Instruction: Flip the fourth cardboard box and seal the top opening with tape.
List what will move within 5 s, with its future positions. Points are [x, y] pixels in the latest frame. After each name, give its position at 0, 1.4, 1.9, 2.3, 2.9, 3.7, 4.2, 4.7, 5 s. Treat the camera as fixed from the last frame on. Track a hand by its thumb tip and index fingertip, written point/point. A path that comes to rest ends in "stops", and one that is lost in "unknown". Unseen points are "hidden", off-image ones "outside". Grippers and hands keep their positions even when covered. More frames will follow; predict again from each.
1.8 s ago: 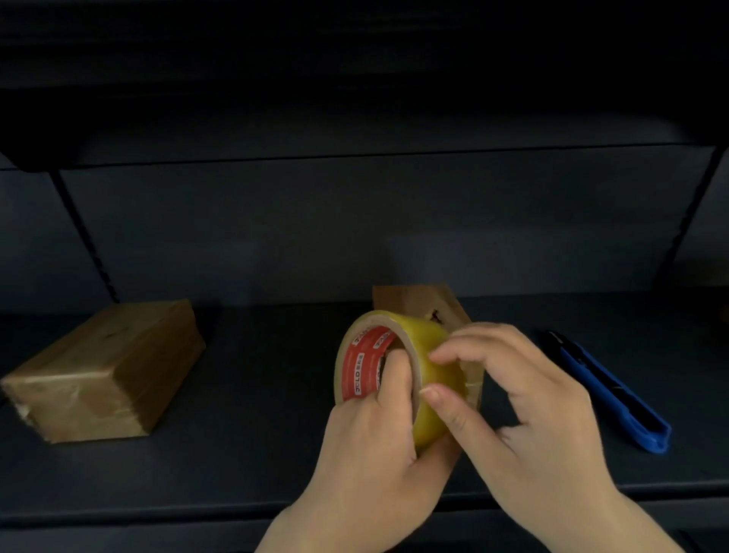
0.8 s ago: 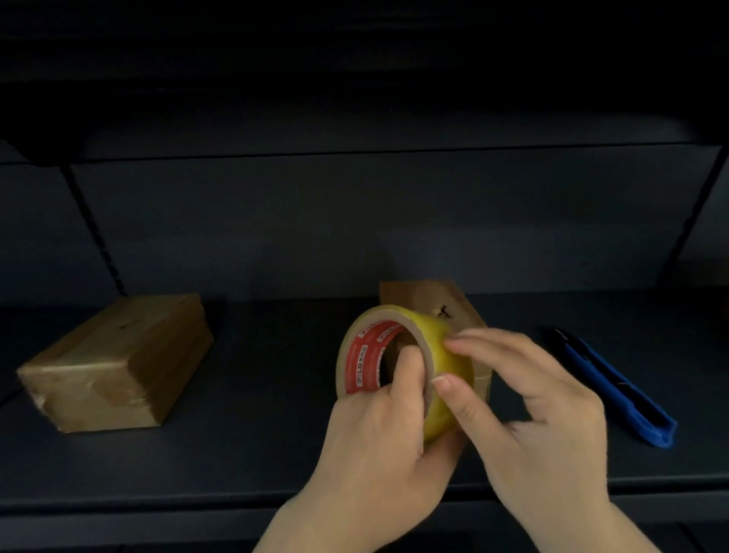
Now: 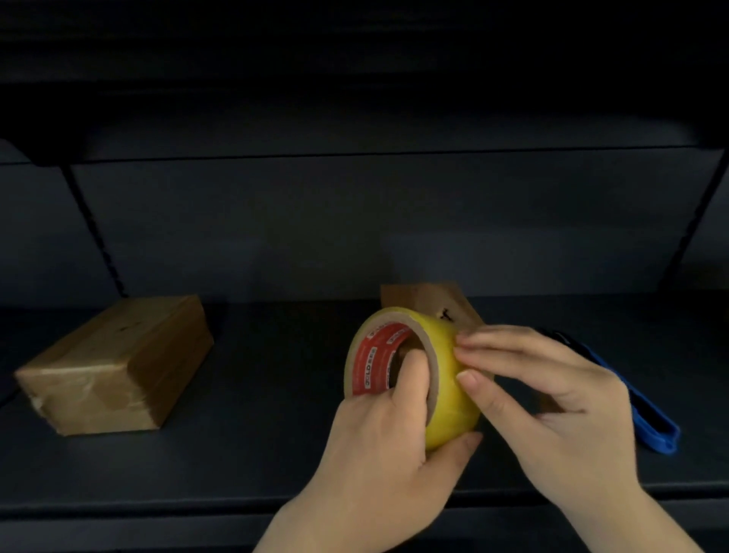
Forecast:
yellow tape roll: [411, 374] [405, 386] [400, 375] [400, 379] [400, 374] [398, 380] [381, 375] [370, 403] [389, 402]
left hand: [500, 442]/[470, 362] [486, 464]/[458, 420] [482, 440]/[453, 378] [483, 463]/[453, 410] [492, 443]/[455, 353] [485, 463]/[455, 392] [475, 451]/[448, 367] [453, 493]/[421, 415] [483, 507]/[446, 405]
right hand: [461, 376]/[453, 347] [450, 379]/[448, 387] [447, 378]/[434, 350] [446, 376]/[443, 381] [452, 380]/[441, 349] [445, 374]/[448, 385] [422, 390]/[419, 352] [410, 409]/[407, 402] [434, 391]/[439, 405]

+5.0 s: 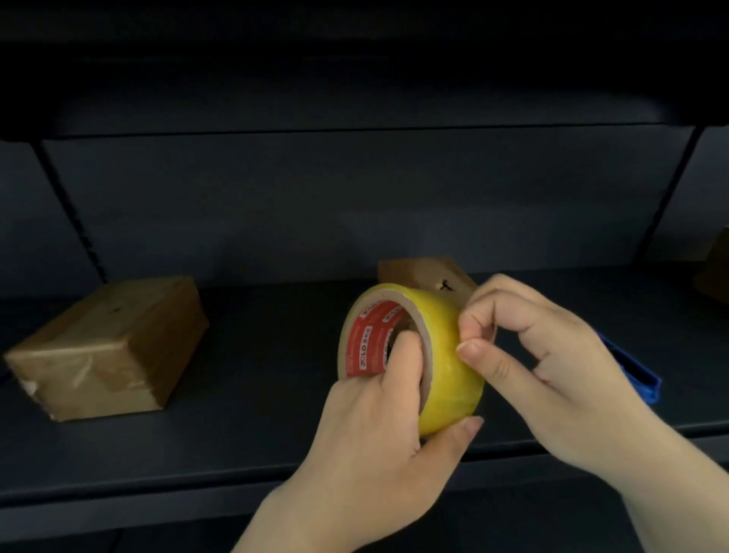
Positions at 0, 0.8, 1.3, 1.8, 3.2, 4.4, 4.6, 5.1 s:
yellow tape roll: [410, 356] [499, 355] [483, 343] [468, 337] [479, 340] [468, 345] [479, 344] [487, 357]
left hand: [505, 444]/[468, 352] [584, 412]/[531, 339] [554, 399]/[516, 328] [535, 383]/[502, 313] [571, 391]/[512, 312] [547, 385]/[505, 300] [562, 388]/[501, 301] [521, 330]/[509, 337]
right hand: [453, 343]/[458, 355] [567, 347]/[570, 349] [534, 360]/[527, 323] [511, 350]/[495, 304] [531, 334]/[517, 296] [537, 332]/[515, 257] [510, 336]/[497, 301] [515, 259]/[506, 290]

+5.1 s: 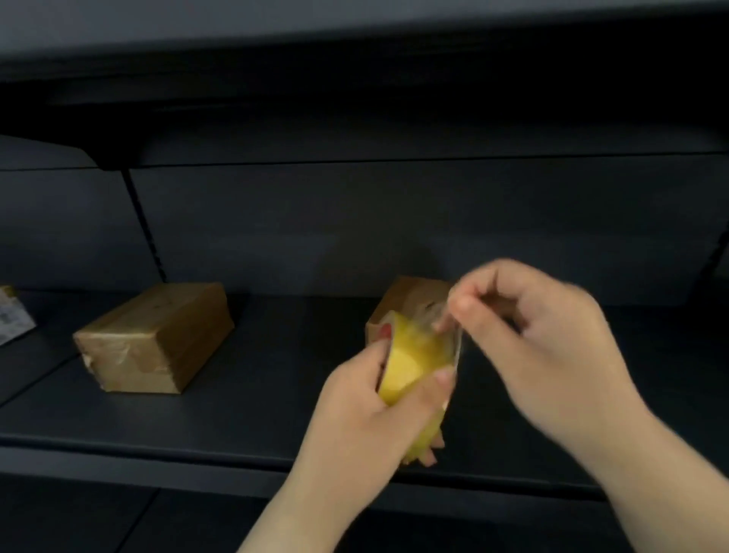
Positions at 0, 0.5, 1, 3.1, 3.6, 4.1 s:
yellow tape roll: [416, 382] [390, 473] [375, 420] [359, 439] [313, 447] [259, 456]
small cardboard box with side label: [410, 303] [410, 303] [410, 303] [400, 337] [360, 372] [341, 373]
left hand: [457, 361]/[450, 367] [418, 414]/[441, 454] [399, 414]/[423, 403] [381, 454]/[406, 421] unknown
right hand: [444, 294]/[436, 321] [463, 209]/[472, 203] [427, 261]/[430, 258] [425, 287]/[404, 280] [398, 507]/[391, 353] [386, 420]/[411, 307]

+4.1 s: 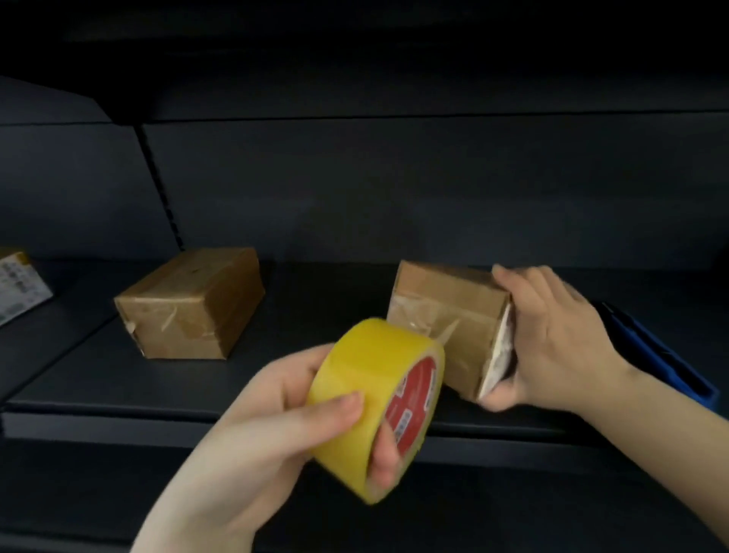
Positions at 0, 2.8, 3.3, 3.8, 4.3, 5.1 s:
yellow tape roll: [377, 408] hidden [353, 353] [407, 335] [445, 387] [447, 422]
small cardboard box with side label: [452, 325] [412, 354] [448, 271] [474, 260] [498, 267] [493, 287]
right hand: [457, 378]/[482, 265] [414, 428]/[443, 324] [455, 272]/[496, 250] [497, 226]/[503, 239] [532, 214]/[492, 258] [537, 228]/[537, 244]

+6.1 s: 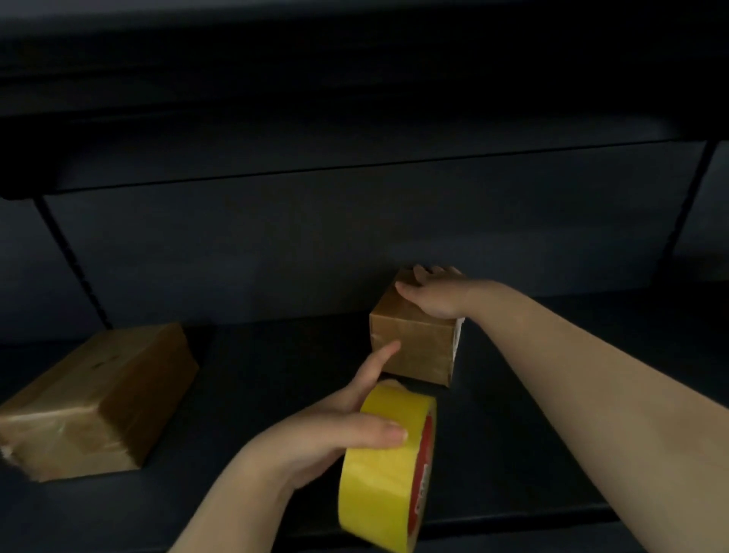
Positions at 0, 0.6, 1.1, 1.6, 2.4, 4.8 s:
yellow tape roll: [388, 468] [423, 473] [418, 465] [422, 467] [426, 460] hidden
small cardboard box with side label: [417, 327] [425, 319] [425, 319] [425, 319] [462, 301] hidden
blue utility knife: hidden hidden [620, 404] [546, 341] [535, 366] hidden
left hand: [410, 454]/[413, 339] [464, 396]/[441, 330] [450, 369]/[438, 336] [450, 363]/[447, 329] [446, 358]/[449, 325] unknown
right hand: [394, 283]/[411, 263] [417, 257]/[423, 258] [554, 381]/[593, 379] [523, 342]/[509, 318] [520, 361]/[498, 346] unknown

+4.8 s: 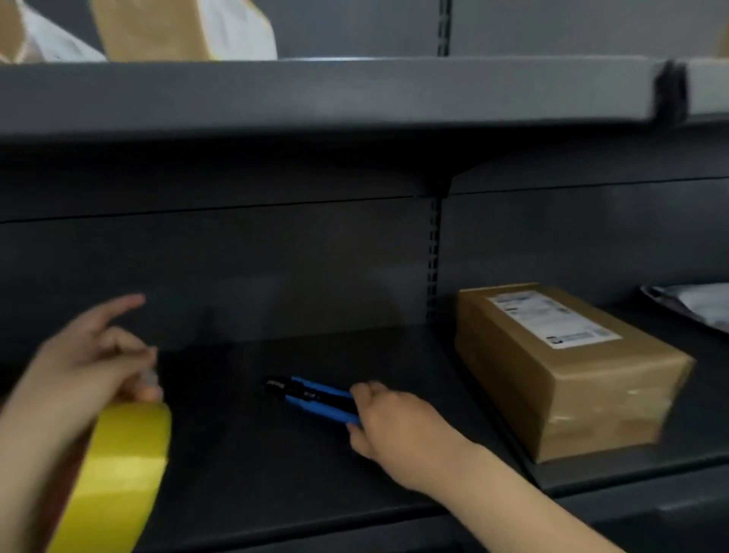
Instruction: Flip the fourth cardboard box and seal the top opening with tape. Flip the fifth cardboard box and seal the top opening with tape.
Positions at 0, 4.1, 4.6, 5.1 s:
large cardboard box: [567, 368] hidden hidden [439, 366]

